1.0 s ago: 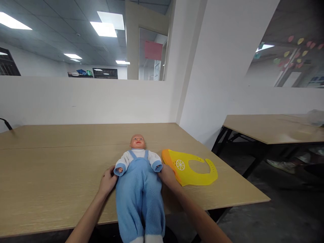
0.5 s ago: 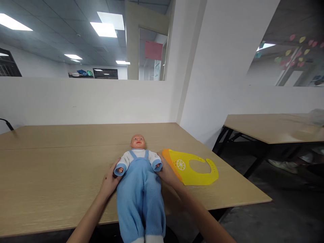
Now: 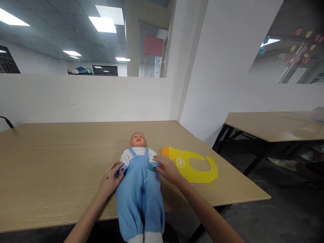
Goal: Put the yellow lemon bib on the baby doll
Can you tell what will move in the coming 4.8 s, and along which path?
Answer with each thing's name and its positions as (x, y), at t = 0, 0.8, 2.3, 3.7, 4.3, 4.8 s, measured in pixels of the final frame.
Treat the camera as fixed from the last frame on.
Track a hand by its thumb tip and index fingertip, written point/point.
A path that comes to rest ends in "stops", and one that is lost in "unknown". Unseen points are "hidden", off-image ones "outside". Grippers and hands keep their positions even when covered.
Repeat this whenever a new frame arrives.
left hand: (123, 172)/(125, 164) (123, 174)/(125, 167) (117, 178)/(115, 180) (126, 156)/(122, 158) (122, 164)/(119, 168) (118, 157)/(116, 161)
right hand: (155, 167)/(151, 160) (156, 172)/(149, 163) (162, 175)/(161, 174) (147, 152)/(152, 155) (155, 159)/(154, 159) (161, 157)/(159, 157)

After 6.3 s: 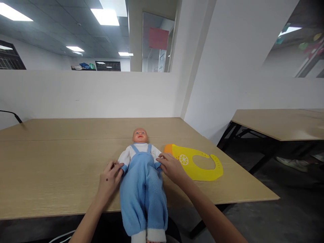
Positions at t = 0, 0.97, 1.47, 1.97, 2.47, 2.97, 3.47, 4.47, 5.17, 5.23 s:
baby doll in blue overalls: (142, 170) (142, 170) (142, 168) (142, 166) (141, 166) (141, 166) (141, 166) (141, 166) (139, 161) (139, 161)
left hand: (122, 169)/(124, 165) (125, 192)/(130, 177) (127, 189)/(132, 174) (134, 228)/(139, 203) (130, 226)/(140, 208) (138, 228)/(145, 214) (138, 225)/(143, 222) (132, 225)/(141, 214) (133, 212)/(138, 204) (133, 211)/(138, 203)
right hand: (162, 164)/(156, 161) (157, 192)/(151, 177) (155, 189)/(149, 172) (159, 194)/(152, 178) (168, 201)/(164, 190) (160, 231)/(152, 223) (155, 231)/(154, 218) (151, 231)/(149, 218) (146, 211)/(145, 205) (145, 209)/(144, 204)

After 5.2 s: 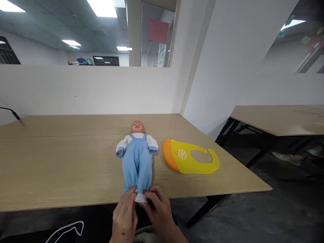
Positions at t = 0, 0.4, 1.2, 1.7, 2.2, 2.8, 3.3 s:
yellow lemon bib: (185, 157) (185, 157) (185, 157) (185, 157) (185, 157) (183, 155) (172, 144)
left hand: (132, 201)/(137, 194) (136, 205)/(140, 199) (129, 199)/(136, 192) (129, 203)/(134, 195) (116, 158)/(115, 151) (124, 147)/(124, 144) (116, 144)/(118, 142)
right hand: (144, 200)/(143, 195) (145, 201)/(143, 196) (141, 201)/(143, 193) (151, 199)/(150, 187) (222, 167)/(225, 166) (203, 159)/(202, 155) (176, 116)/(175, 117)

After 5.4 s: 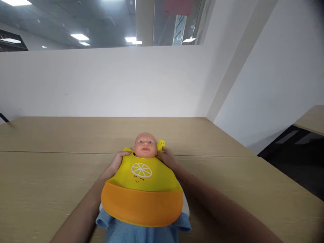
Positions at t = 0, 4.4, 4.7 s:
left hand: (133, 153)/(134, 154) (129, 147)/(129, 151) unknown
right hand: (155, 153)/(156, 154) (148, 153)/(146, 154) (147, 152)/(143, 152)

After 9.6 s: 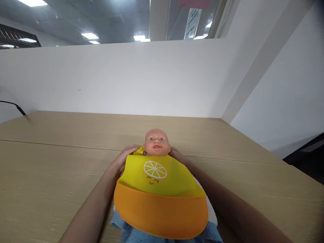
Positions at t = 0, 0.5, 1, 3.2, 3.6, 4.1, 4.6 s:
left hand: (142, 147)/(143, 149) (141, 150)/(141, 152) (139, 152)/(140, 152) (140, 151)/(137, 146) (141, 150)/(142, 147) (140, 154)/(145, 150) (142, 159)/(146, 156)
right hand: (163, 153)/(161, 154) (163, 153)/(161, 153) (163, 153)/(161, 154) (160, 151)/(158, 152) (162, 153)/(157, 153) (171, 157)/(164, 156) (176, 163)/(169, 162)

